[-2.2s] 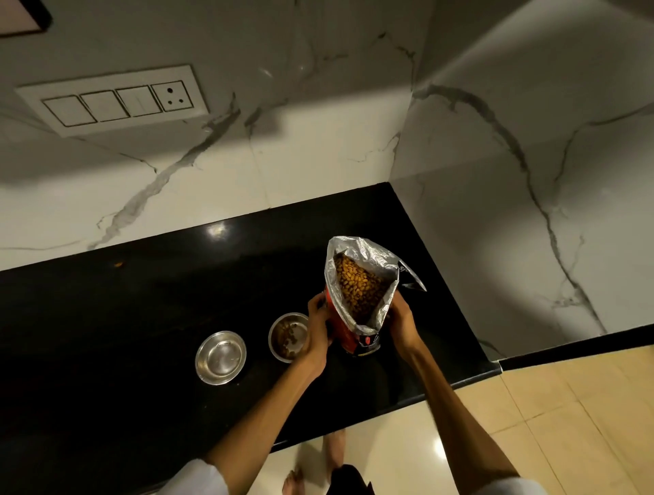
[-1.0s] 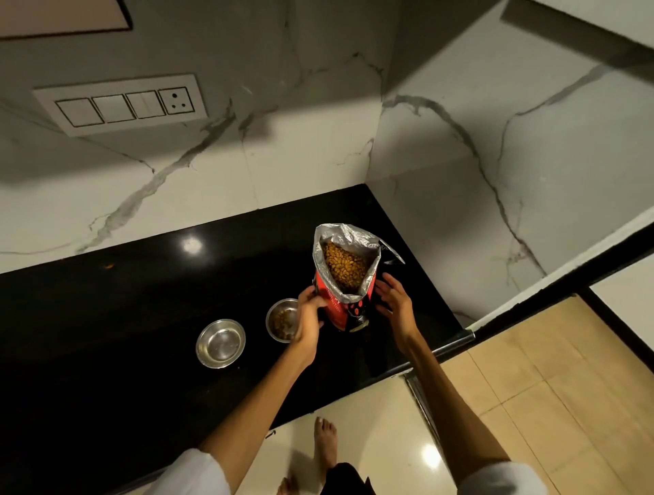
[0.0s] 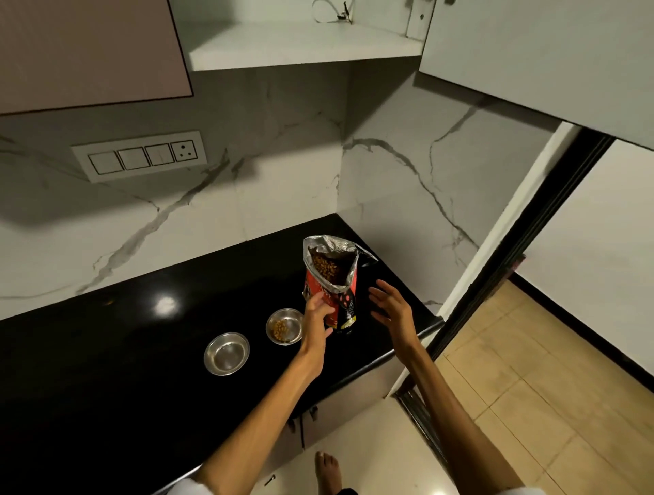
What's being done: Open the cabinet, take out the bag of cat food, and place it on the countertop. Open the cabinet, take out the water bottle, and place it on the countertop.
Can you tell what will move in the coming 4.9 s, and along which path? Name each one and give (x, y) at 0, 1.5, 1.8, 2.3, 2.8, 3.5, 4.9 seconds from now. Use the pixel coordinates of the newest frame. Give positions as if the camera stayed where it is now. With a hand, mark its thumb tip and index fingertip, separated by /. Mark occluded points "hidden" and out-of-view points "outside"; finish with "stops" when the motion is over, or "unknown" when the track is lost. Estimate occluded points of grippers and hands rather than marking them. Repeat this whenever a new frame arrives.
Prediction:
taupe cabinet door: (547, 59) (547, 59) (547, 59) (547, 59) (547, 59) outside outside
left hand: (335, 310)/(332, 292) (444, 207)/(445, 182) (495, 182)/(498, 154) (556, 154)/(560, 121) (621, 135)/(614, 90) outside (486, 166)/(489, 107)
right hand: (382, 295)/(377, 283) (529, 219)/(536, 187) (588, 197)/(607, 158) outside outside outside (602, 48)/outside

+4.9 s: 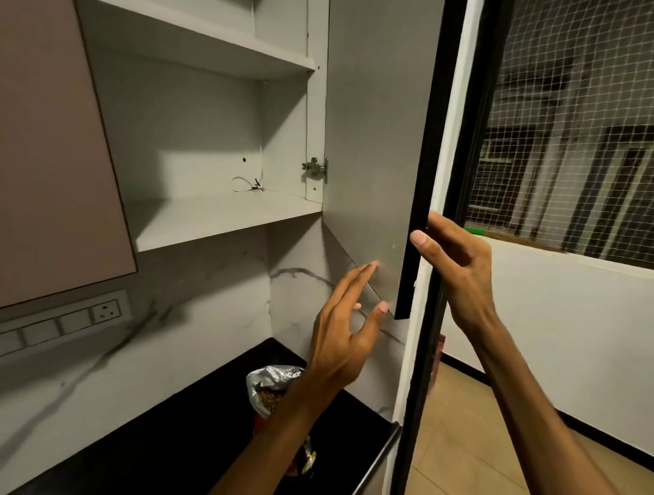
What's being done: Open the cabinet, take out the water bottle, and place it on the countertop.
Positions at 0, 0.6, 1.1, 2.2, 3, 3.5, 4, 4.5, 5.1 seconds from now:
taupe cabinet door: (380, 138) (312, 141) (278, 120) (246, 111) (240, 110) (241, 112) (249, 93) stops
taupe ribbed cabinet door: (53, 148) (53, 148) (53, 148) (53, 148) (53, 148) (53, 148) (53, 148) outside outside
left hand: (383, 298)/(372, 260) (283, 298)/(292, 272) (249, 304)/(251, 280) (174, 296)/(188, 276) (157, 283)/(173, 258) (158, 283)/(174, 256) (123, 294)/(140, 282) (63, 286)/(69, 290) (63, 287)/(70, 289)
right hand: (416, 237)/(422, 201) (309, 249)/(318, 201) (249, 250)/(261, 200) (160, 235)/(183, 188) (143, 229)/(163, 187) (144, 227)/(162, 186) (148, 238)/(160, 198) (112, 235)/(127, 196) (90, 224)/(126, 171)

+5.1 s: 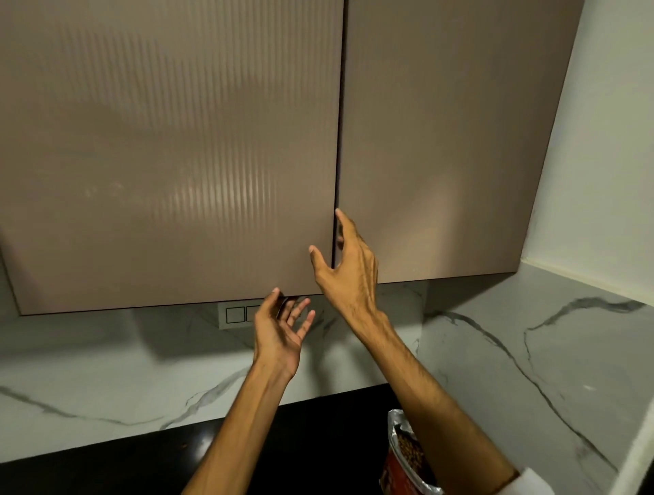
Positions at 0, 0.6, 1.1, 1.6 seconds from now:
taupe ribbed cabinet door: (172, 151) (157, 150) (164, 148) (168, 150)
left hand: (287, 291)/(289, 293) (286, 308)/(292, 308) (289, 319)/(293, 326) (284, 348)/(288, 350)
right hand: (313, 249)/(343, 211) (319, 260)/(346, 202) (322, 274)/(351, 211) (317, 304)/(351, 222)

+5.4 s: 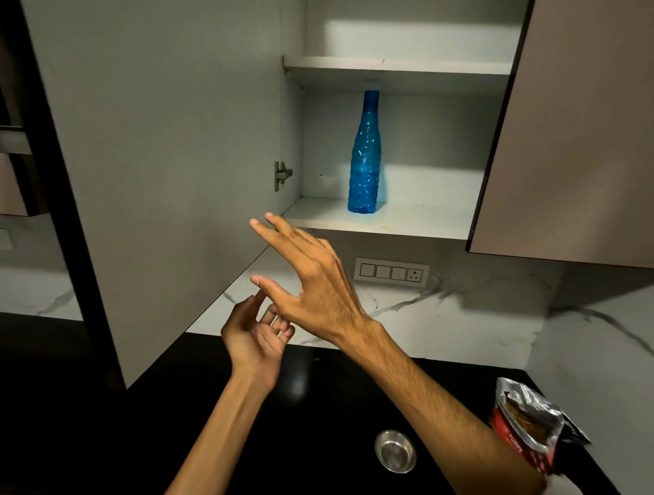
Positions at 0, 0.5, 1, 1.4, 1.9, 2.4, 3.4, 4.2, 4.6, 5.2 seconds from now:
blue water bottle: (365, 158) (365, 158) (365, 158) (365, 158) (365, 158) (367, 156) (367, 153) (366, 182) (360, 226) (356, 287)
right hand: (257, 277)/(263, 217) (308, 256)/(319, 212) (354, 215)/(368, 192) (369, 183)/(382, 167) (364, 154)/(396, 137) (354, 157)/(375, 149) (354, 154)/(377, 146) (347, 186)/(378, 172) (341, 233)/(374, 214) (337, 298)/(367, 279)

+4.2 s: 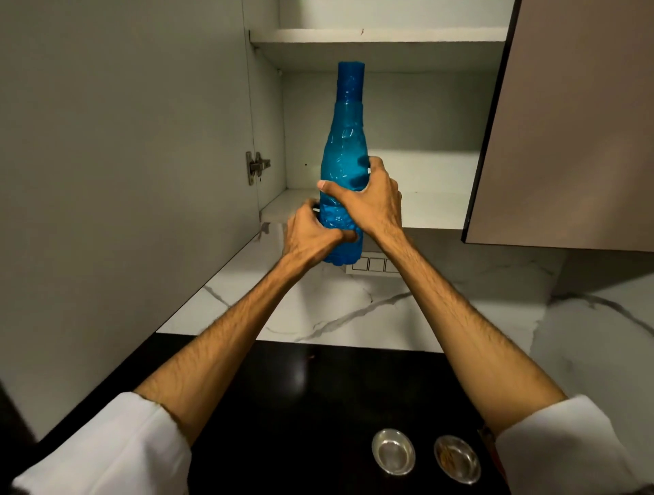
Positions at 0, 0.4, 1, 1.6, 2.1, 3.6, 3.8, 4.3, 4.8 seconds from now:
blue water bottle: (344, 171) (340, 221) (340, 286) (338, 337) (335, 374) (337, 412) (337, 412) (336, 413) (336, 419)
left hand: (352, 234)/(323, 205) (352, 285)/(319, 251) (350, 347)/(323, 313) (347, 393)/(324, 361) (338, 420)/(324, 392) (350, 421)/(333, 414) (348, 428)/(332, 415) (340, 442)/(326, 418) (344, 456)/(323, 425)
right hand: (322, 178)/(358, 160) (318, 231)/(356, 208) (318, 303)/(352, 280) (319, 353)/(352, 325) (318, 388)/(346, 358) (324, 424)/(344, 393) (325, 427)/(345, 393) (330, 429)/(350, 395) (333, 436)/(355, 404)

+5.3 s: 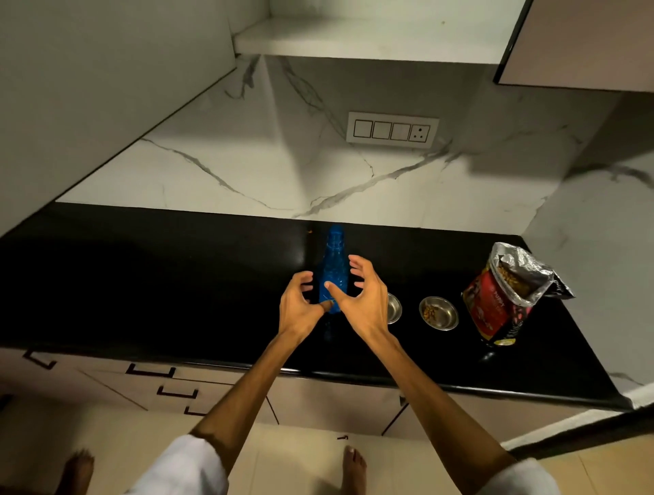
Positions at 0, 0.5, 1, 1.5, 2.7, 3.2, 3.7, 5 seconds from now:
taupe ribbed cabinet door: (94, 77) (94, 77) (94, 77) (94, 77) hidden hidden outside outside
left hand: (335, 304)/(312, 275) (305, 268)/(288, 242) (264, 215)/(239, 196) (190, 184)/(173, 172) unknown
right hand: (326, 284)/(351, 256) (293, 252)/(318, 217) (236, 183)/(266, 135) (43, 104)/(79, 9) outside outside (249, 15)/outside outside

